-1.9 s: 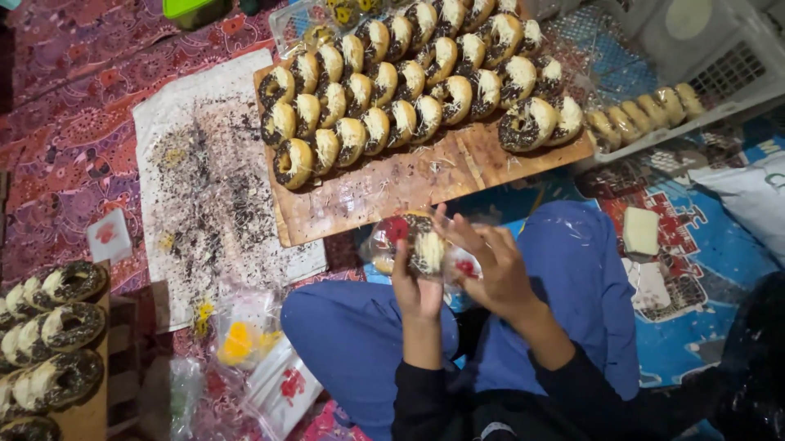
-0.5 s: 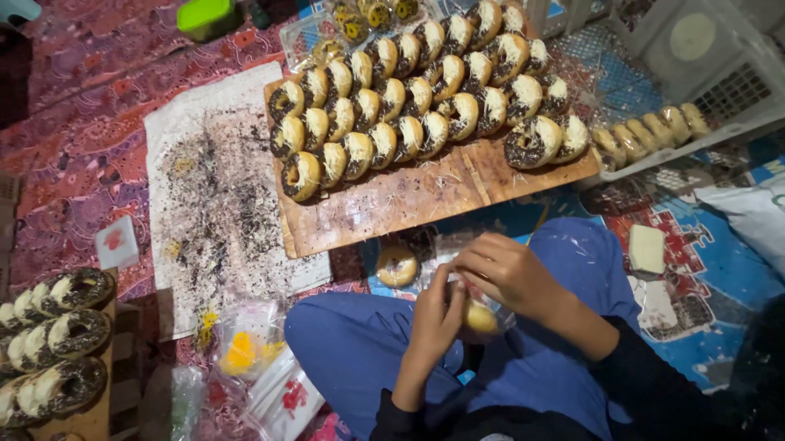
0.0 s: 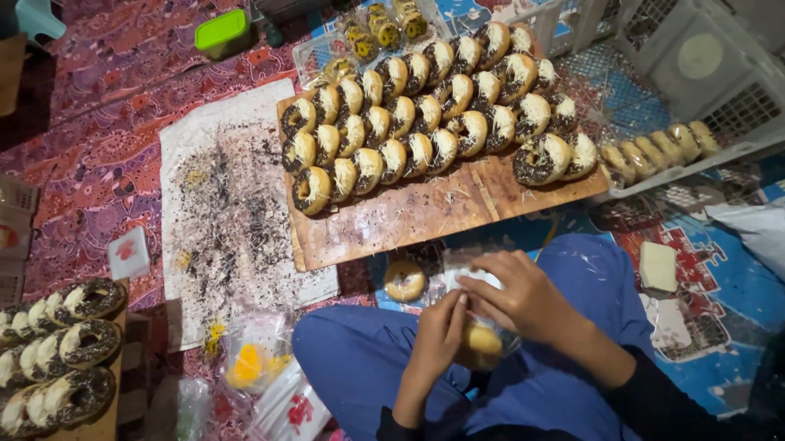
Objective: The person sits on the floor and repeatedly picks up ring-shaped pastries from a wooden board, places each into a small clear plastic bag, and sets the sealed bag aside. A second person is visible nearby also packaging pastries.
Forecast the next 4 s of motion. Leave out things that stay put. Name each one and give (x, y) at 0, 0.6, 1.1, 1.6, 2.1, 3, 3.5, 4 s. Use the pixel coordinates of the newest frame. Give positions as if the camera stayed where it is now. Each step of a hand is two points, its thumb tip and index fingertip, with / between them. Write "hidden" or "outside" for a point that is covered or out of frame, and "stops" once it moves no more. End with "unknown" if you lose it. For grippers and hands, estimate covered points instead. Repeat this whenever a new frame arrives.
chocolate and cheese donut: (480, 342) (478, 350) (470, 359) (462, 366) (385, 304) (421, 342) (391, 373) (341, 359)
clear plastic bag with red logo: (483, 333) (483, 342) (473, 351) (463, 359) (383, 294) (425, 349) (390, 376) (347, 359)
left hand: (463, 299)/(469, 296) (472, 313)/(473, 313) (469, 319)/(470, 324) (452, 332)/(453, 338) (360, 313)/(368, 293) (377, 318)/(392, 308) (336, 342)/(349, 341) (319, 381)/(321, 381)
right hand: (476, 299)/(463, 277) (468, 304)/(466, 289) (468, 313)/(468, 302) (451, 331)/(452, 319) (490, 288)/(495, 253) (437, 324)/(425, 306) (399, 310)/(395, 315) (373, 348)/(373, 351)

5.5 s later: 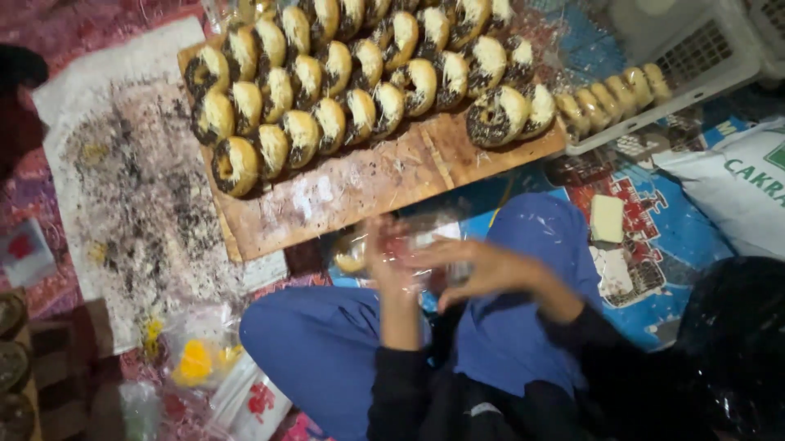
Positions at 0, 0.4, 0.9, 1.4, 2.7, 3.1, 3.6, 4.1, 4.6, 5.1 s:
chocolate and cheese donut: (495, 118) (460, 142) (398, 276) (381, 280) (454, 348) (450, 358) (381, 273) (391, 315) (334, 335) (366, 250)
clear plastic bag with red logo: (402, 249) (330, 266) (341, 273) (299, 324) (450, 377) (456, 378) (375, 281) (387, 326) (341, 332) (367, 250)
left hand: (365, 225)/(372, 215) (296, 254)/(314, 236) (313, 263)/(319, 238) (293, 294)/(283, 263) (421, 311)/(427, 304) (432, 323)/(428, 319) (383, 307)/(351, 275) (350, 279)/(367, 287) (308, 352)/(312, 360) (368, 255)/(357, 248)
right hand: (447, 310)/(411, 263) (470, 170)/(466, 107) (391, 306)/(420, 266) (385, 307)/(391, 268) (421, 321)/(407, 302) (438, 318)/(431, 301) (425, 317)/(425, 237) (400, 286)/(384, 260) (375, 326)/(381, 335) (445, 251)/(442, 242)

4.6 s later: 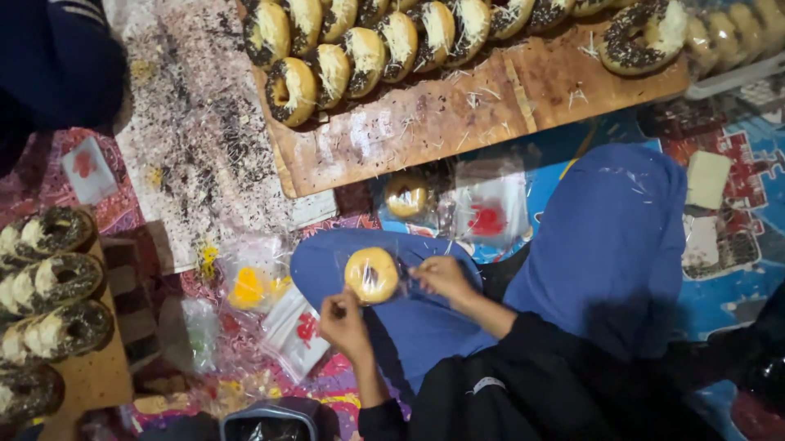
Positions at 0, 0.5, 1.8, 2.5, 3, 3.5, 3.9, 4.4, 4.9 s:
chocolate and cheese donut: (372, 274) (411, 192) hidden (402, 202) stops
chocolate and cheese donut: (643, 36) (643, 36) (643, 36) (482, 225) (444, 217) (531, 312) (496, 306) (505, 300) (447, 271)
clear plastic bag with red logo: (380, 274) (413, 194) hidden (404, 203) stops
clear plastic bag with red logo: (488, 211) (482, 208) (406, 198) (448, 215) (438, 210) (535, 305) (503, 297) (505, 298) (445, 268)
left hand: (346, 287)/(349, 296) (413, 197)/(402, 187) (374, 180)/(382, 177) (430, 225)/(417, 183) (416, 207)/(437, 175) (496, 261)/(504, 246) (467, 274)/(476, 252) (467, 285)/(467, 255) (409, 272)/(411, 237)
right hand: (413, 269)/(418, 278) (497, 200)/(495, 189) (619, 105)/outside (463, 250)/(513, 172) (473, 283)/(468, 274) (507, 267)/(501, 245) (568, 211)/(578, 205) (478, 299)/(483, 277) (741, 216)/(772, 198)

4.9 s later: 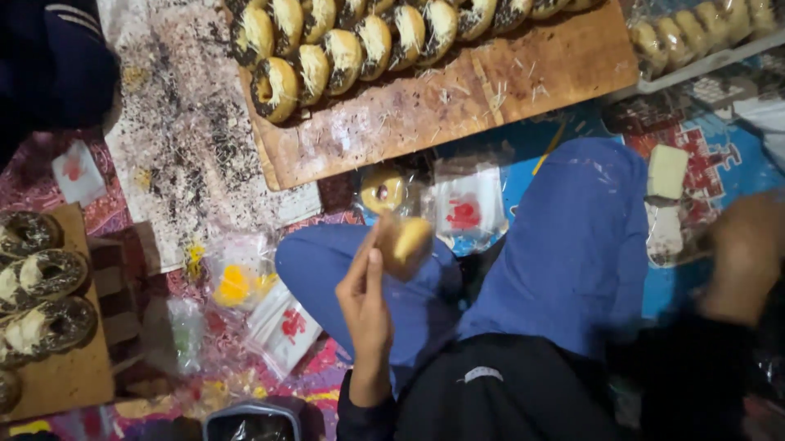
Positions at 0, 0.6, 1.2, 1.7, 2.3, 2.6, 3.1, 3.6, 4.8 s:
chocolate and cheese donut: (408, 245) (406, 254) (349, 249) (341, 254) (351, 290) (391, 198) (399, 201) (350, 277) hidden
donut in clear wrapper: hidden hidden hidden hidden hidden hidden hidden (379, 334) (769, 347)
clear plastic bag with red logo: (408, 245) (405, 263) (350, 244) (344, 250) (355, 290) (391, 200) (398, 203) (348, 277) hidden
white plastic crate: (705, 37) (705, 37) (705, 37) (705, 37) (705, 37) (705, 37) (705, 37) (705, 37) outside
left hand: (377, 250)/(379, 220) (341, 239)/(367, 221) (311, 239)/(319, 237) (299, 253)/(306, 255) (327, 300)/(317, 295) (369, 199)/(357, 197) (385, 186)/(383, 202) (344, 300)/(324, 249) (679, 118)/(706, 73)
right hand: (687, 201)/(711, 184) (405, 253)/(405, 226) (390, 201)/(380, 201) (372, 224)/(369, 226) (378, 288)/(377, 263) (401, 204)/(413, 189) (392, 199)/(390, 197) (395, 350)/(377, 269) (780, 360)/(780, 345)

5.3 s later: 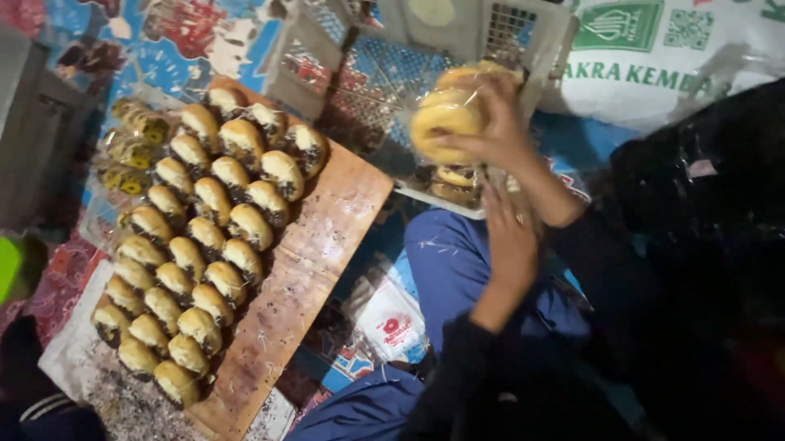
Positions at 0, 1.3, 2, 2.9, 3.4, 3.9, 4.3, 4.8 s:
chocolate and cheese donut: (177, 383) (177, 383) (177, 383) (177, 383) (177, 383) (183, 377) outside outside
clear plastic bag with red logo: (394, 323) (394, 323) (390, 325) (354, 376) (350, 331) outside outside outside
white plastic crate: (423, 92) (395, 203) stops
left hand: (545, 233)/(517, 190) (398, 420)/(384, 407) (418, 396)/(407, 382) (389, 383)/(354, 379) (436, 345)/(405, 330) outside outside outside
right hand: (446, 144)/(460, 93) (401, 284)/(393, 278) (406, 287)/(393, 284) (392, 313)/(387, 311) (381, 299)/(378, 259) (214, 380)/(152, 350) outside/(224, 418) outside/(273, 436)

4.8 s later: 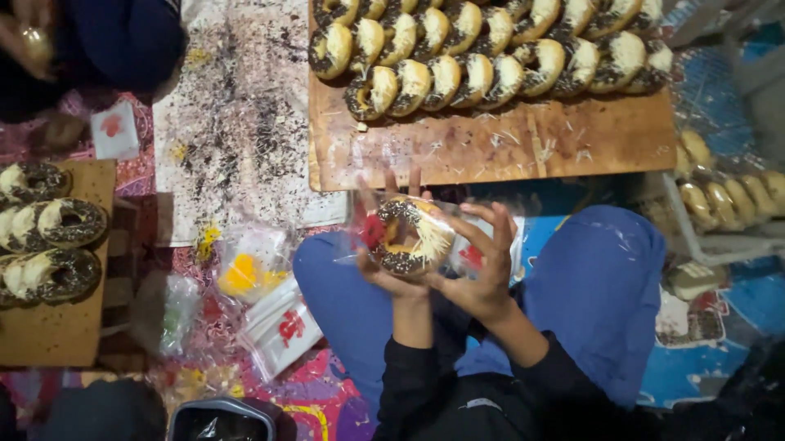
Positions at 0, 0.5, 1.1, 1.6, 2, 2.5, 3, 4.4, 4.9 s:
chocolate and cheese donut: (408, 236) (468, 244) (517, 326) (468, 318) (448, 248) (434, 273) (364, 277) (360, 267) (429, 223)
clear plastic bag with red logo: (380, 230) (462, 236) (525, 317) (474, 313) (452, 248) (434, 283) (369, 277) (360, 268) (429, 223)
left hand: (361, 249)/(367, 181) (455, 243)/(444, 200) (496, 270)/(508, 256) (446, 273)/(461, 263) (478, 294)/(452, 248) (394, 238)/(404, 243) (343, 283)/(342, 283) (335, 272)/(331, 283) (471, 242)/(459, 227)
right hand: (412, 272)/(482, 209) (478, 297)/(474, 290) (500, 265)/(515, 242) (535, 242)/(541, 232) (454, 280)/(476, 212) (453, 237)/(452, 225) (429, 308)/(449, 297) (456, 246)/(459, 230) (491, 263)/(489, 260)

